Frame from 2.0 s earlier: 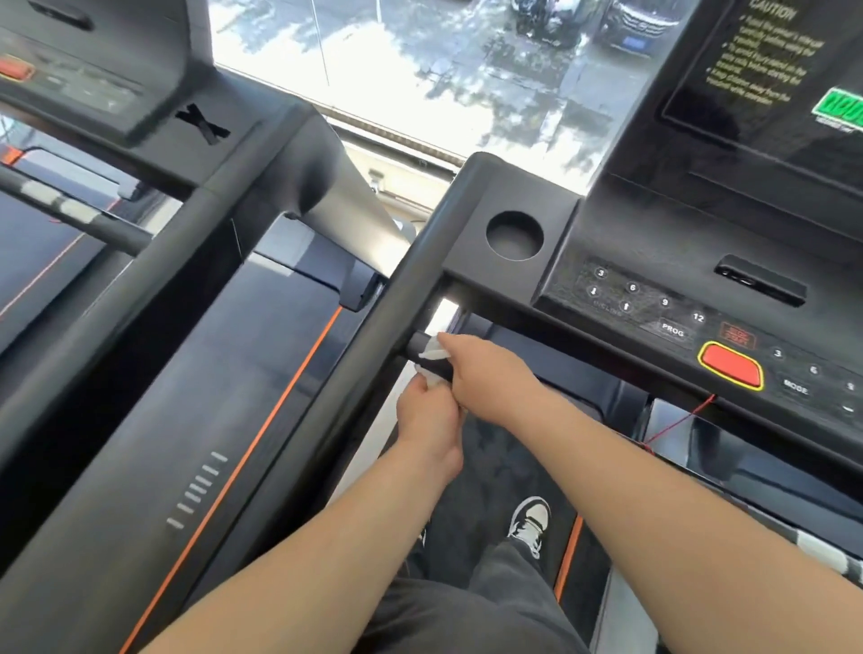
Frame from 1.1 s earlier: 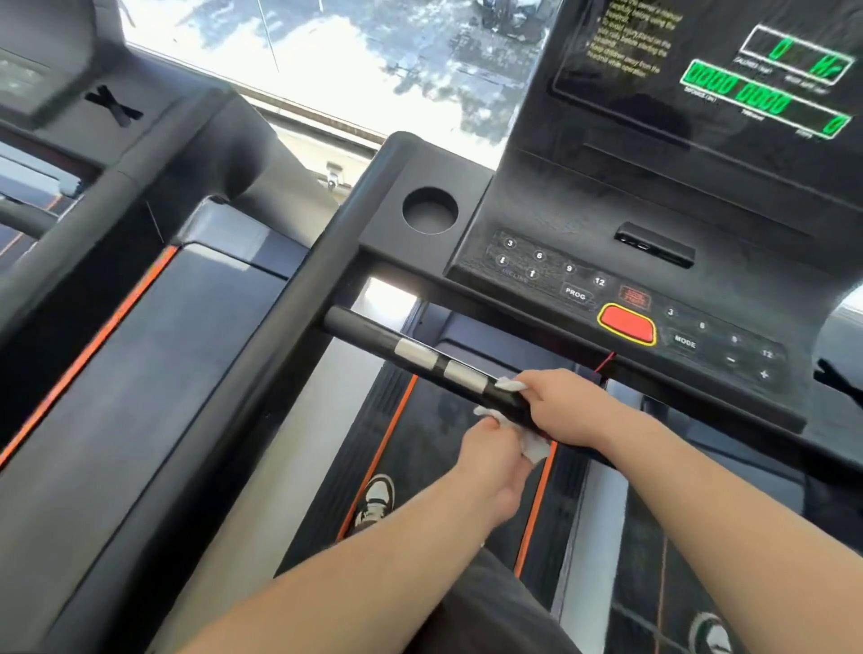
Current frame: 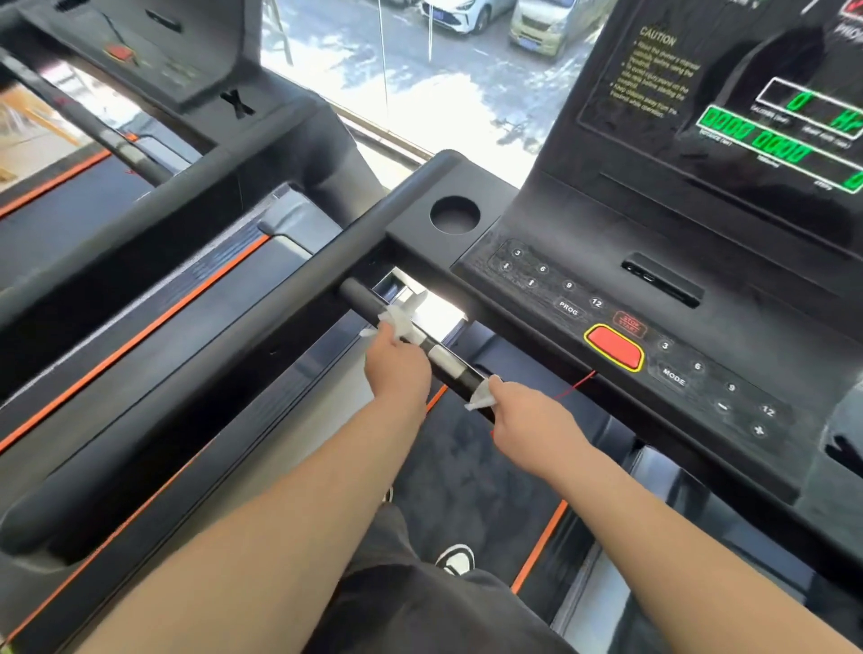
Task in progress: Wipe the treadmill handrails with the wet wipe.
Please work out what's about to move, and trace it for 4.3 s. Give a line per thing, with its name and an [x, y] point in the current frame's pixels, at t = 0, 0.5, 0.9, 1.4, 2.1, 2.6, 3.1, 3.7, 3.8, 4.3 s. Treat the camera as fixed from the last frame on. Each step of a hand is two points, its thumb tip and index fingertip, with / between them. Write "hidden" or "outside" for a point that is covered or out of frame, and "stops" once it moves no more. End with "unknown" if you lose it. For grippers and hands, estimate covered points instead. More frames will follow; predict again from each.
white wet wipe: [399, 320] [433, 339] [454, 351] [445, 306] [432, 242] [443, 208] [443, 202] [434, 222] [413, 209] [443, 166]
white wet wipe: [483, 395] [481, 385] [469, 402] [435, 378] [481, 261] [475, 136] [462, 169] [474, 188] [477, 187] [443, 215]
left hand: [398, 352]/[393, 316] [426, 369]/[445, 344] [427, 358]/[449, 352] [428, 322]/[427, 330] [420, 220]/[436, 230] [441, 222]/[460, 226] [467, 233]/[470, 219] [417, 241]/[432, 229] [410, 241]/[414, 220] [435, 191]/[449, 165]
right hand: [500, 410]/[492, 397] [499, 389]/[492, 405] [474, 369]/[466, 382] [442, 346]/[437, 357] [482, 249]/[468, 251] [477, 146]/[474, 142] [459, 175]/[468, 157] [468, 200]/[479, 184] [466, 195]/[490, 182] [430, 220]/[447, 218]

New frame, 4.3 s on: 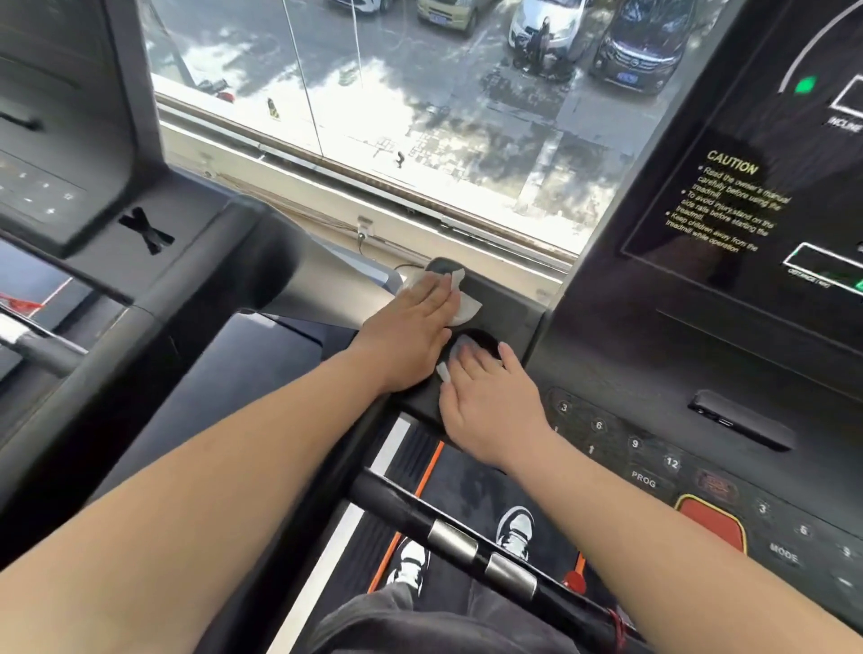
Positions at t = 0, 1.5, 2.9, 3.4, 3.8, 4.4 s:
white wet wipe: [445, 295] [424, 322] [358, 336] [329, 390] [301, 443] [306, 469]
white wet wipe: [458, 361] [495, 357] [442, 265] [391, 330] [341, 394] [358, 387]
left hand: [442, 331]/[450, 290] [439, 358]/[432, 312] [390, 356]/[385, 346] [376, 393]/[365, 388] [323, 472]/[311, 432] [320, 515]/[293, 450]
right hand: [448, 382]/[458, 354] [436, 413]/[475, 364] [400, 293]/[406, 281] [338, 360]/[363, 373] [326, 457]/[328, 424] [328, 447]/[337, 398]

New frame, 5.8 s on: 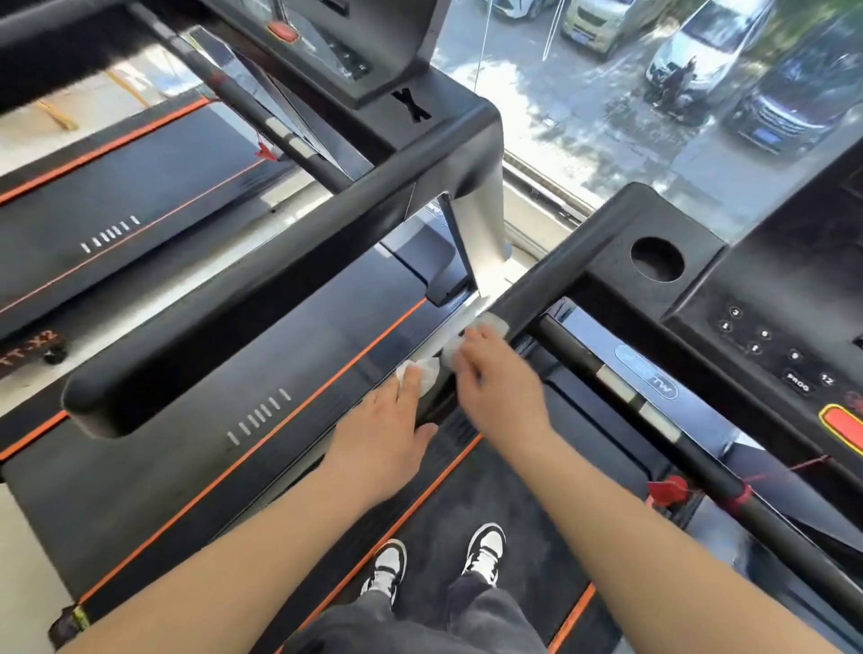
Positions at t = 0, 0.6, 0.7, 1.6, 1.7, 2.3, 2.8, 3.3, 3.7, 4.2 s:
white wet wipe: [419, 373] hidden hidden [413, 398] [382, 430] [308, 478] [247, 518] [307, 460] [379, 399] [455, 356]
white wet wipe: [480, 333] [509, 313] [491, 340] [462, 401] [458, 411] hidden hidden [390, 438] [445, 344] [514, 317]
left hand: [434, 419]/[410, 359] [481, 397]/[470, 349] [485, 386]/[481, 329] [406, 452]/[421, 401] [374, 487]/[386, 430] [309, 500]/[315, 462] [253, 516]/[268, 518] [334, 509]/[312, 449] [397, 444]/[390, 396] [460, 367]/[472, 352]
right hand: [458, 361]/[459, 361] [488, 345]/[503, 315] [481, 364]/[501, 336] [445, 408]/[406, 407] [440, 400]/[413, 398] [359, 472]/[332, 482] [336, 485]/[278, 507] [331, 467]/[387, 439] [410, 389]/[420, 357] [520, 333]/[507, 330]

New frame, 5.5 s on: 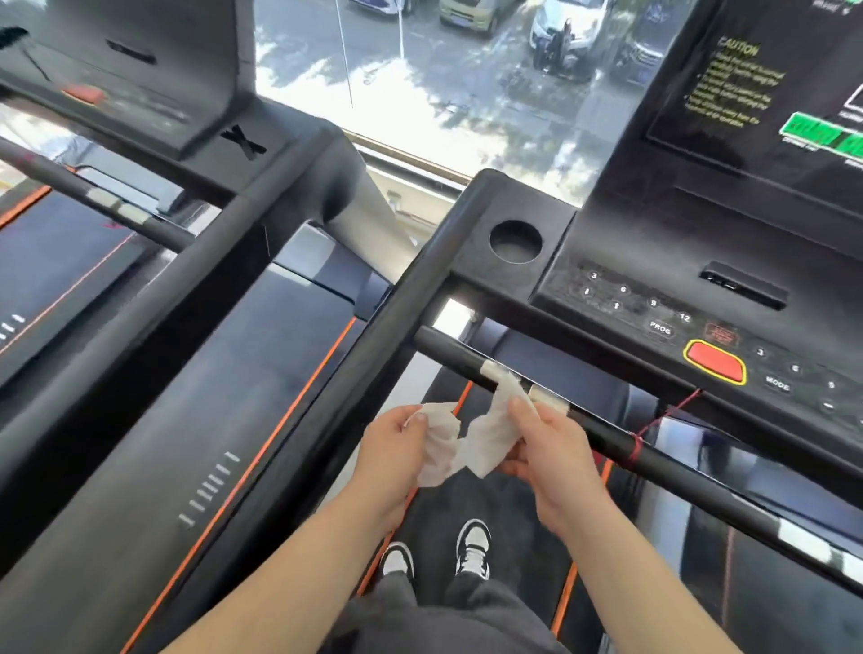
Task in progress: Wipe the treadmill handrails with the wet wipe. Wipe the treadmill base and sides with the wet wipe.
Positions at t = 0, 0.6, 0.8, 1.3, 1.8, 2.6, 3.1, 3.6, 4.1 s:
white wet wipe: [436, 442] [621, 483] [694, 541] [730, 594] [693, 575] [648, 531] [603, 491] [581, 412] [558, 349]
white wet wipe: [495, 426] [681, 498] [749, 553] [783, 606] [748, 622] [695, 541] [641, 520] [613, 432] [597, 373]
left hand: [420, 419]/[446, 412] [610, 454]/[639, 452] [692, 505]/[701, 503] [733, 602]/[731, 580] [695, 572]/[699, 567] [649, 524]/[661, 527] [597, 485]/[607, 486] [578, 409]/[586, 409] [558, 346]/[563, 345]
right hand: [513, 403]/[493, 414] [707, 502]/[665, 484] [775, 560]/[737, 541] [786, 616]/[755, 598] [768, 626]/[734, 618] [698, 539]/[691, 537] [643, 521]/[640, 514] [617, 436]/[613, 428] [600, 375]/[596, 369]

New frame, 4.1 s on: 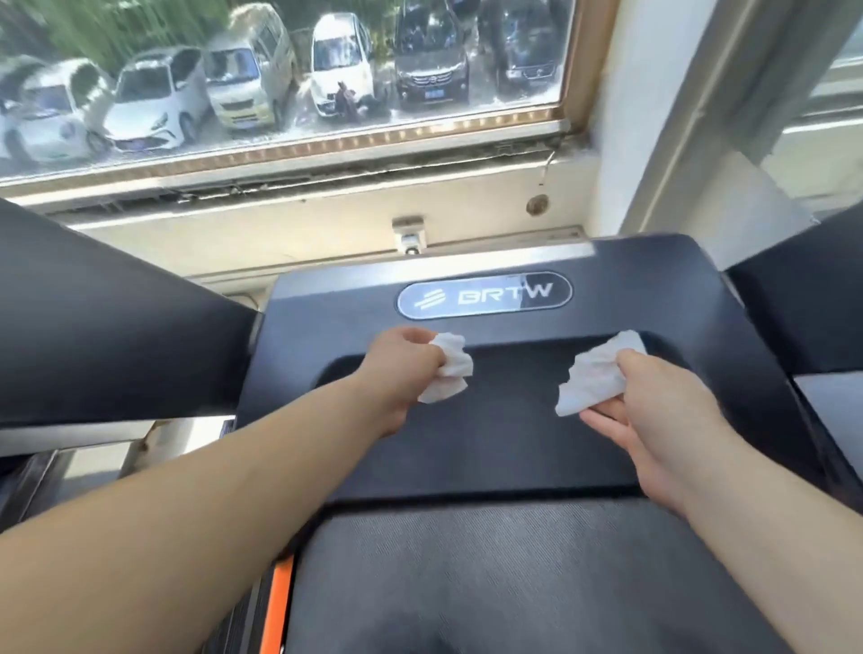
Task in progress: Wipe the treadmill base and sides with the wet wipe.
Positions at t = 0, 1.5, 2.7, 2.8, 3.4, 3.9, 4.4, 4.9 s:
white wet wipe: [446, 367] [312, 289] [304, 266] [304, 266] [355, 258] [468, 248] [561, 248] [595, 245]
white wet wipe: [597, 373] [379, 325] [436, 261] [432, 260] [445, 261] [603, 241] [623, 258] [672, 257]
left hand: [440, 359]/[454, 346] [334, 309]/[328, 285] [330, 275]/[307, 265] [338, 275]/[311, 262] [401, 264]/[382, 258] [507, 263]/[486, 245] [584, 284]/[573, 251] [637, 285]/[615, 249]
right hand: [611, 371]/[588, 360] [372, 347]/[374, 323] [428, 261]/[444, 255] [413, 267]/[432, 252] [449, 260]/[452, 248] [591, 253]/[607, 239] [634, 267]/[620, 246] [663, 275]/[665, 246]

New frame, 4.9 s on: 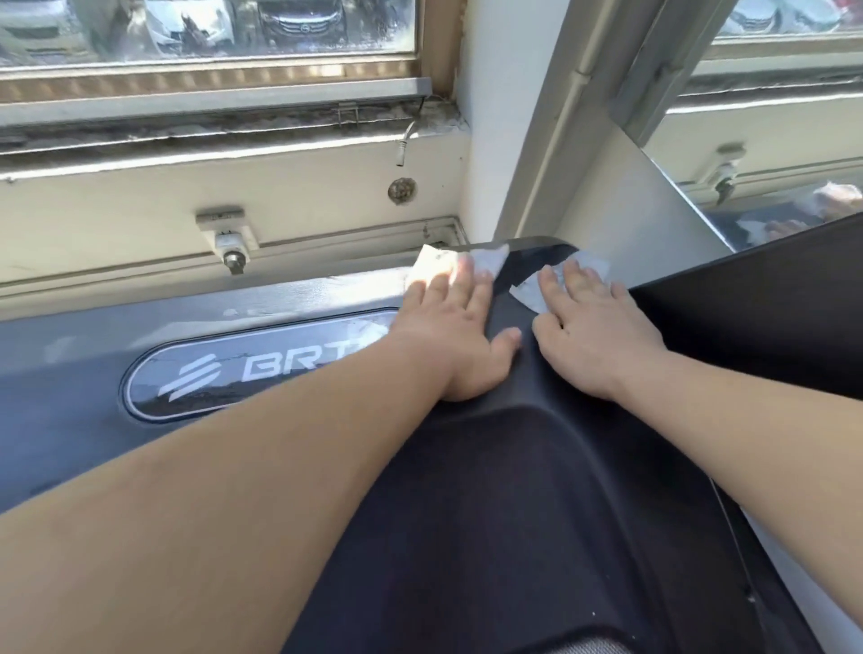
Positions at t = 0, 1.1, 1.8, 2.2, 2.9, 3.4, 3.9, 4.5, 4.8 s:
white wet wipe: [454, 268] [421, 257] [447, 267] [531, 387] [564, 582] [493, 442] [547, 510] [458, 525] [218, 557]
white wet wipe: [556, 282] [503, 251] [553, 297] [624, 392] [692, 557] [593, 426] [673, 534] [609, 532] [357, 517]
left hand: [513, 330]/[483, 270] [479, 305]/[446, 255] [499, 316]/[476, 264] [561, 471]/[561, 386] outside/[597, 602] [558, 558]/[536, 450] [584, 644]/[589, 527] outside/[471, 543] outside/[241, 563]
right hand: [546, 310]/[546, 263] [490, 250]/[485, 240] [524, 324]/[544, 279] [604, 439]/[607, 373] [668, 605]/[690, 521] [550, 462]/[556, 401] [643, 589]/[655, 513] [530, 623]/[588, 537] [275, 635]/[339, 494]

